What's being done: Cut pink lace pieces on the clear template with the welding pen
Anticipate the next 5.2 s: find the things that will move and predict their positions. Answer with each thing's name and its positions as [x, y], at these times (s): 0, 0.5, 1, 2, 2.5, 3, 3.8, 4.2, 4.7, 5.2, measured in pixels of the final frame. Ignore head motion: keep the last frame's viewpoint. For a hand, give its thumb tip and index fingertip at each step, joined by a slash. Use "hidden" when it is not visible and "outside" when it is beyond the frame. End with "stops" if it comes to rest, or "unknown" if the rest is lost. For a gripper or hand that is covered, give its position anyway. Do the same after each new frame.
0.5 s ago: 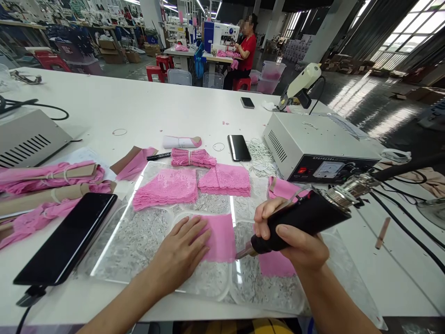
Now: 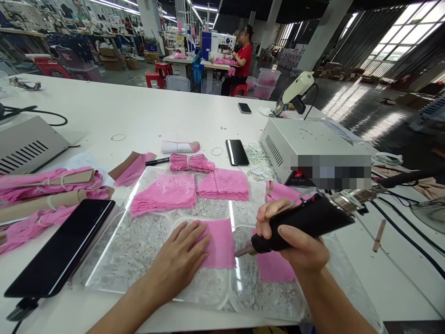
black ultrasonic welding pen: [307, 221] [314, 217] [315, 216] [305, 217] [261, 212] [239, 210] [237, 211] [241, 212] [232, 223] [230, 223]
left hand: [204, 249]/[212, 238] [230, 256]/[229, 241] [228, 256]/[228, 236] [231, 261]/[228, 238] [234, 265]/[228, 239] [234, 264]/[226, 241] [235, 264]/[226, 242] [236, 265]/[225, 242] [236, 267]/[228, 253] [171, 280]/[180, 271]
right hand: [283, 229]/[271, 218] [286, 210]/[281, 201] [286, 208]/[284, 200] [279, 208]/[276, 204] [240, 206]/[236, 199] [220, 206]/[217, 201] [218, 208]/[216, 205] [222, 207]/[219, 203] [211, 218]/[207, 214] [212, 219]/[208, 215]

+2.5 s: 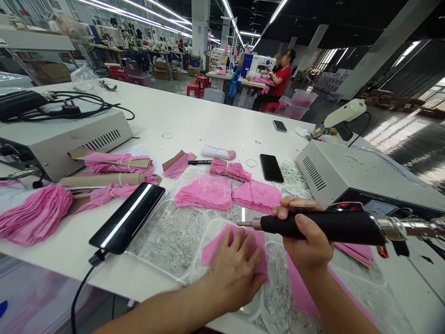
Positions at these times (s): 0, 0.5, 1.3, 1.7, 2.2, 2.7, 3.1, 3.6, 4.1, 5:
black ultrasonic welding pen: [325, 226] [298, 220] [296, 220] [300, 221] [293, 229] [291, 229] [290, 229] [284, 234] [276, 243] [326, 232]
left hand: [266, 276]/[262, 248] [266, 276]/[260, 250] [268, 276]/[259, 251] [268, 278]/[259, 251] [272, 279]/[264, 262] [212, 270]/[219, 264] [202, 276]/[214, 265] [200, 277]/[211, 265] [198, 285]/[211, 275] [202, 281]/[213, 262]
right hand: [298, 216]/[294, 208] [274, 212]/[271, 206] [272, 213]/[270, 210] [277, 213]/[274, 209] [267, 221]/[264, 216] [268, 222]/[264, 217] [265, 221]/[263, 218] [260, 226]/[257, 223] [254, 236]/[250, 231] [293, 223]/[289, 217]

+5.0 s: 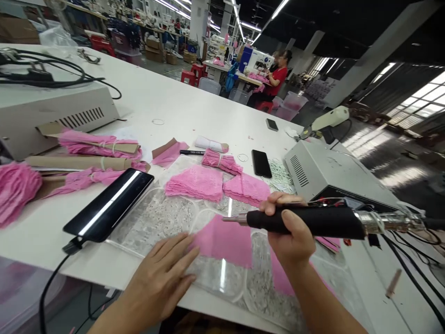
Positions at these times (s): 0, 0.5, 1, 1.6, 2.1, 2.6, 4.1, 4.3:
black ultrasonic welding pen: [311, 221] [303, 224] [300, 223] [325, 227] [327, 226] [351, 241] [360, 250] [358, 250]
left hand: [188, 269]/[201, 250] [194, 270]/[209, 246] stops
right hand: [282, 213]/[279, 207] [282, 213]/[280, 207] [277, 212]/[277, 209] [300, 216]/[299, 212] [304, 216]/[302, 212] [323, 232]/[318, 226] [331, 244]/[324, 237] [328, 244]/[322, 236]

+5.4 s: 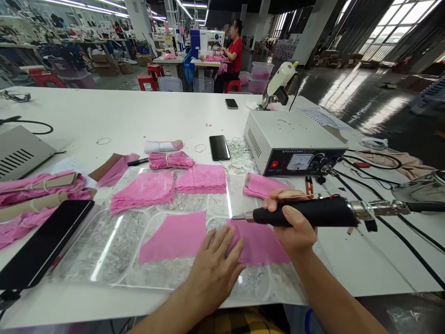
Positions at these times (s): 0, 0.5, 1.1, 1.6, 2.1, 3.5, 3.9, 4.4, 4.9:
black ultrasonic welding pen: [310, 213] [302, 215] [311, 218] [305, 218] [311, 221] [331, 221] [337, 220] [328, 220] [339, 219]
left hand: [244, 261]/[244, 241] [244, 262]/[246, 241] [236, 277]/[242, 261] [234, 286]/[241, 268] [234, 288]/[241, 270] [231, 250]/[236, 233] stops
right hand: [284, 207]/[281, 200] [277, 210]/[274, 201] [285, 213]/[281, 206] [281, 216]/[277, 209] [288, 222]/[280, 215] [302, 214]/[299, 206] [310, 213]/[306, 206] [302, 213]/[299, 206] [312, 212]/[309, 206]

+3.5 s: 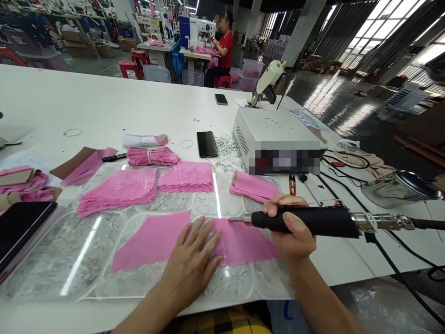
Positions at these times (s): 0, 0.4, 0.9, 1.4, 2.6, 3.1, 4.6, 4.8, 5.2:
black ultrasonic welding pen: [311, 221] [316, 221] [307, 221] [318, 220] [341, 225] [337, 223] [377, 254] [375, 252] [407, 271]
right hand: [285, 215]/[283, 207] [293, 213]/[289, 206] [285, 213]/[282, 207] [295, 212]/[292, 206] [316, 214]/[313, 208] [319, 213]/[317, 207] [351, 239]/[347, 232] [349, 237]/[345, 233] [380, 255]/[371, 246]

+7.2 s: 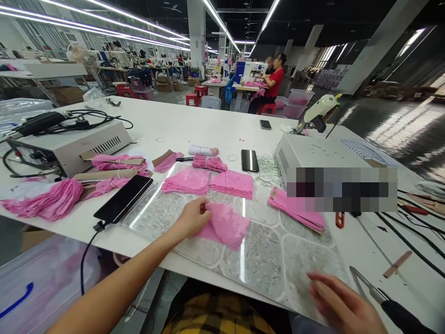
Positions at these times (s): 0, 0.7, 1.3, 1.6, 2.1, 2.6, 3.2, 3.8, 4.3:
tapered pink lace piece: [212, 232] [212, 232] [208, 223] [204, 213] [188, 175] hidden hidden hidden hidden
tapered pink lace piece: [227, 224] [211, 222] [208, 221] [204, 212] [188, 174] [183, 177] hidden hidden hidden
small pink lace piece: hidden hidden hidden hidden hidden [231, 180] [234, 181] [219, 210] [218, 225]
left hand: [207, 212]/[209, 212] [183, 221]/[183, 226] [179, 230]/[184, 228] [179, 209]/[179, 213] [170, 173]/[167, 177] [223, 188]/[227, 182] [231, 182]/[231, 179] [199, 211]/[201, 214] [197, 232]/[204, 234]

